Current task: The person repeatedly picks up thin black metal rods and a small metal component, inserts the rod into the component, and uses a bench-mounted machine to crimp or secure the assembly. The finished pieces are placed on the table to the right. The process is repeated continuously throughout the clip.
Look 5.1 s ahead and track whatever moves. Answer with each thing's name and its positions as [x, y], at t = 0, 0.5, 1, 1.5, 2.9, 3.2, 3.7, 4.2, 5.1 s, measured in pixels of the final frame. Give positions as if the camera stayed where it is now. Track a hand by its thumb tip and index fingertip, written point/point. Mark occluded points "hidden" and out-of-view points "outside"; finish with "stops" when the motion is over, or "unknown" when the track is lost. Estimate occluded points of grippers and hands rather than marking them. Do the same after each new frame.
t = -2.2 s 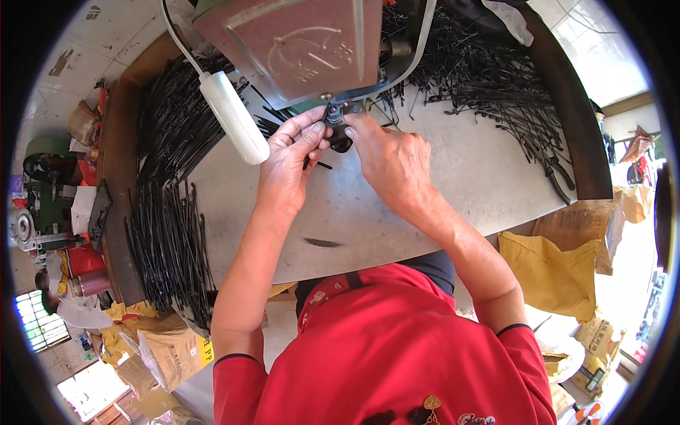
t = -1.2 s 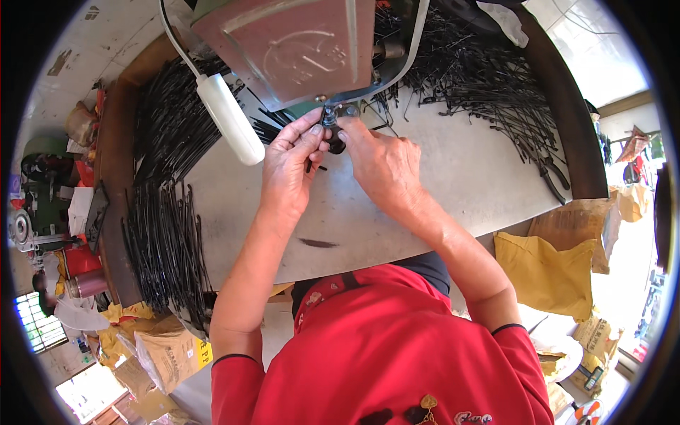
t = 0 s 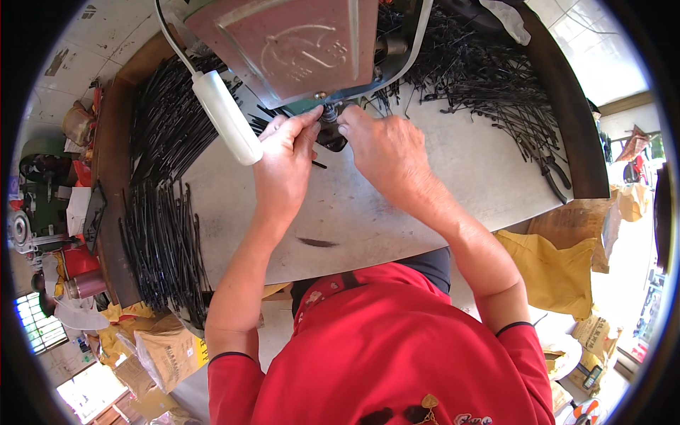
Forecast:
short black metal rod: [313, 130] [317, 122] [344, 171] [386, 183] [347, 147] [348, 148] [347, 147] [344, 145] [332, 141]
thin hooked wire: hidden hidden [351, 148] [401, 165] [339, 123] [341, 124] [338, 130] hidden hidden
folded black umbrella rib: hidden hidden hidden hidden [310, 181] [310, 181] [317, 180] [313, 182] [334, 191]
left hand: [317, 129]/[318, 113] [312, 124]/[317, 112] [333, 151]/[330, 144] [266, 151]/[266, 139] [316, 121]/[315, 109] [317, 123]/[317, 110] [319, 123]/[319, 110] [319, 120]/[320, 109] [332, 157]/[326, 146]
right hand: [357, 136]/[356, 125] [350, 132]/[351, 125] [355, 157]/[351, 147] [389, 180]/[388, 141] [342, 129]/[338, 132] [343, 127]/[338, 129] [342, 129]/[338, 132] [339, 130]/[340, 133] [329, 138]/[327, 133]

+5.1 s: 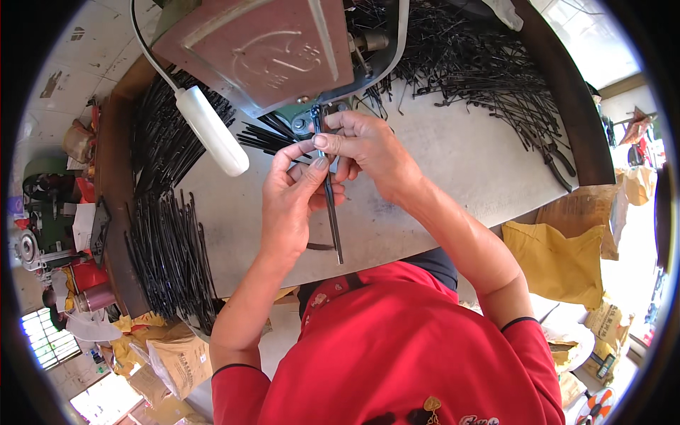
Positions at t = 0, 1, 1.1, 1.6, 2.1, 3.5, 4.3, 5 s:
short black metal rod: [324, 143] [356, 107] [357, 107] [356, 97] [282, 217] [305, 227] [308, 227] [301, 230]
folded black umbrella rib: [329, 193] [300, 115] [302, 115] [305, 111] [262, 185] [309, 187] stops
left hand: [325, 159]/[319, 148] [281, 122]/[271, 122] [282, 123]/[273, 123] [279, 119]/[264, 112] [222, 132]/[231, 125] [313, 121]/[311, 114] stops
right hand: [320, 141]/[319, 135] [374, 99]/[359, 96] [374, 99]/[359, 97] [371, 82]/[362, 86] [457, 119]/[457, 117] [332, 120]/[332, 131] [333, 119]/[328, 128] [329, 115]/[327, 126]

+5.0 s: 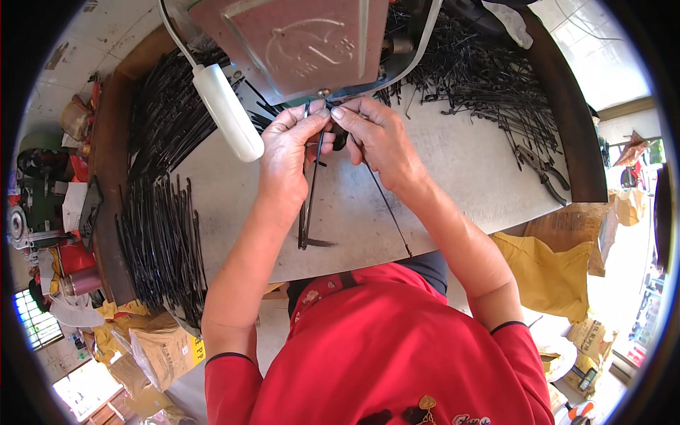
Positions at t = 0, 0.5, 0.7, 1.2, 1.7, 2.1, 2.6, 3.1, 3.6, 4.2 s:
short black metal rod: [302, 225] [338, 224] [333, 225] [339, 223] [344, 214] [342, 214] [328, 221] hidden hidden hidden
folded black umbrella rib: [312, 183] [343, 193] [341, 194] [347, 188] [350, 180] [350, 179] [343, 186] [199, 223] stops
short black metal rod: [366, 130] [366, 130] [366, 130] [366, 130] [366, 130] [366, 130] [366, 130] [366, 130] [366, 137] [309, 153]
thin hooked wire: hidden hidden hidden hidden hidden hidden hidden [395, 122] [425, 151] [399, 139]
left hand: [323, 113]/[320, 108] [331, 134]/[322, 138] [331, 132]/[319, 137] [336, 126]/[319, 130] [333, 117]/[316, 126] [330, 120]/[316, 122] [327, 118]/[313, 119] [200, 178]/[190, 160] [351, 147]/[354, 140] [311, 158]/[310, 146]
right hand: [342, 113]/[337, 123] [353, 135]/[346, 143] [353, 136]/[344, 140] [355, 130]/[346, 137] [351, 120]/[339, 126] [348, 121]/[337, 128] [345, 122]/[334, 132] [398, 130]/[406, 130] [448, 164]/[451, 161] [409, 158]/[405, 157]

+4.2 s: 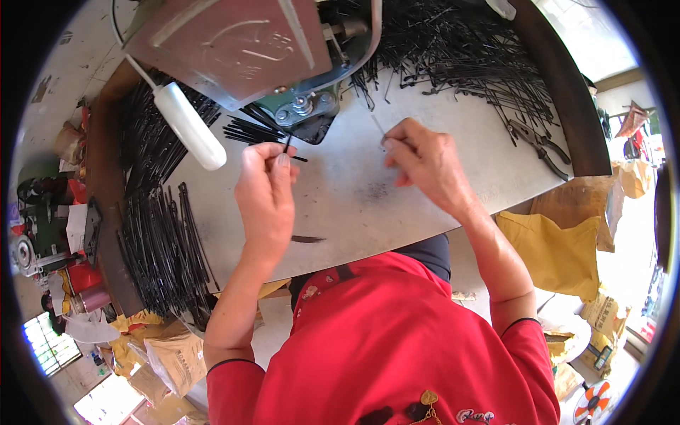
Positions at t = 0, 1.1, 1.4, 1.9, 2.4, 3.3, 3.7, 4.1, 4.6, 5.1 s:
short black metal rod: [286, 151] [288, 140] [292, 133] [293, 116] [347, 148] [357, 184] [336, 132] [331, 135] [330, 134] [332, 129]
thin hooked wire: [378, 125] [316, 106] [315, 109] [320, 106] [360, 136] [328, 178] [321, 114] [316, 115] [315, 116] hidden
folded black umbrella rib: hidden hidden hidden hidden hidden hidden [278, 172] [295, 174] [296, 174] [282, 177]
left hand: [287, 156]/[286, 144] [291, 118]/[294, 103] [292, 124]/[296, 106] [295, 119]/[297, 113] [302, 158]/[303, 144] [210, 118]/[205, 111] [286, 114]/[284, 101] [293, 117]/[293, 105] [295, 116]/[294, 103] [293, 115]/[290, 107]
right hand: [391, 144]/[388, 143] [330, 125]/[326, 112] [333, 125]/[331, 117] [323, 126]/[322, 121] [359, 143]/[356, 131] [345, 186]/[343, 176] [328, 120]/[318, 120] [321, 120]/[313, 121] [320, 123]/[315, 121] [317, 119]/[319, 125]

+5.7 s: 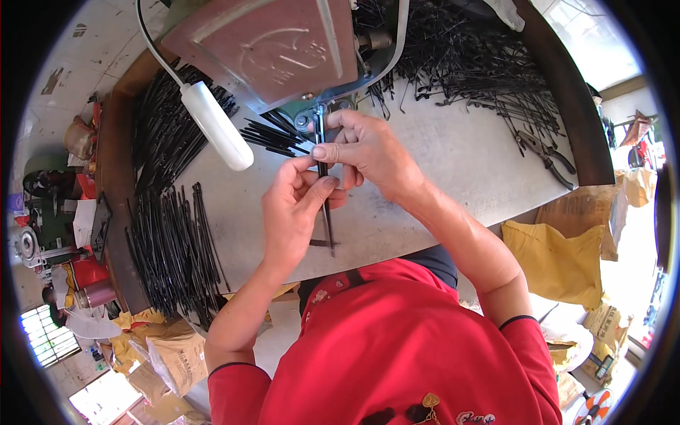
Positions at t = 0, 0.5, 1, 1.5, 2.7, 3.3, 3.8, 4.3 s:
short black metal rod: [322, 143] [340, 141] [341, 141] [355, 108] [365, 105] [367, 103] [357, 102] [354, 97]
folded black umbrella rib: [324, 186] [319, 169] [324, 164] [302, 116] [306, 113] [305, 112] [301, 112] [306, 107]
left hand: [327, 175]/[324, 162] [313, 173]/[317, 163] [325, 174]/[325, 162] [277, 126]/[266, 125] [284, 122]/[276, 122] [287, 119]/[281, 122] [285, 119]/[278, 118] [274, 119]/[261, 111]
right hand: [318, 146]/[321, 135] [353, 126]/[343, 125] [355, 126]/[347, 128] [369, 102]/[361, 104] [376, 99]/[363, 96] [373, 93]/[363, 105] [372, 93]/[362, 107] [376, 77]/[368, 82]

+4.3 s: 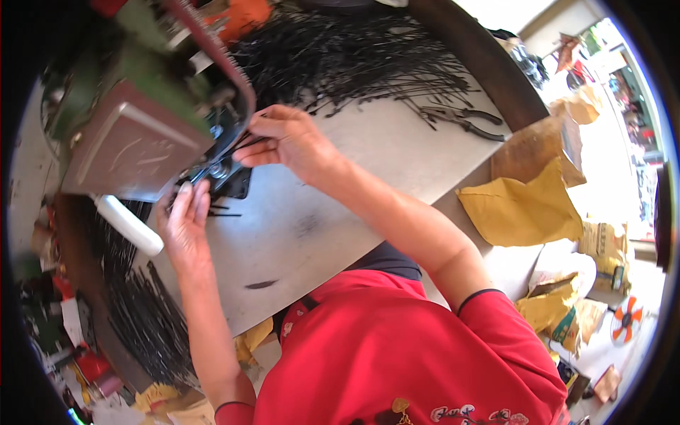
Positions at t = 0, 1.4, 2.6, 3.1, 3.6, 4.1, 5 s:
short black metal rod: [246, 141] [241, 272] [241, 270] [234, 272] [239, 275] [265, 267] [266, 262]
folded black umbrella rib: [207, 168] [223, 250] [235, 234] [230, 235] [234, 236] [258, 236] [260, 227]
long thin black rod: hidden [407, 108] [286, 227] [286, 226] [300, 210] [295, 218] [289, 210]
left hand: [186, 187]/[177, 182] [188, 205]/[192, 196] [216, 172]/[216, 168] [215, 171]/[216, 167] [218, 170]/[216, 171] [228, 187]/[224, 194] [222, 179]/[217, 185]
right hand: [254, 118]/[252, 124] [381, 112]/[381, 108] [231, 168]/[235, 176] [228, 169]/[230, 177] [226, 165]/[233, 170] [243, 178]/[242, 184] [238, 171]/[235, 182]

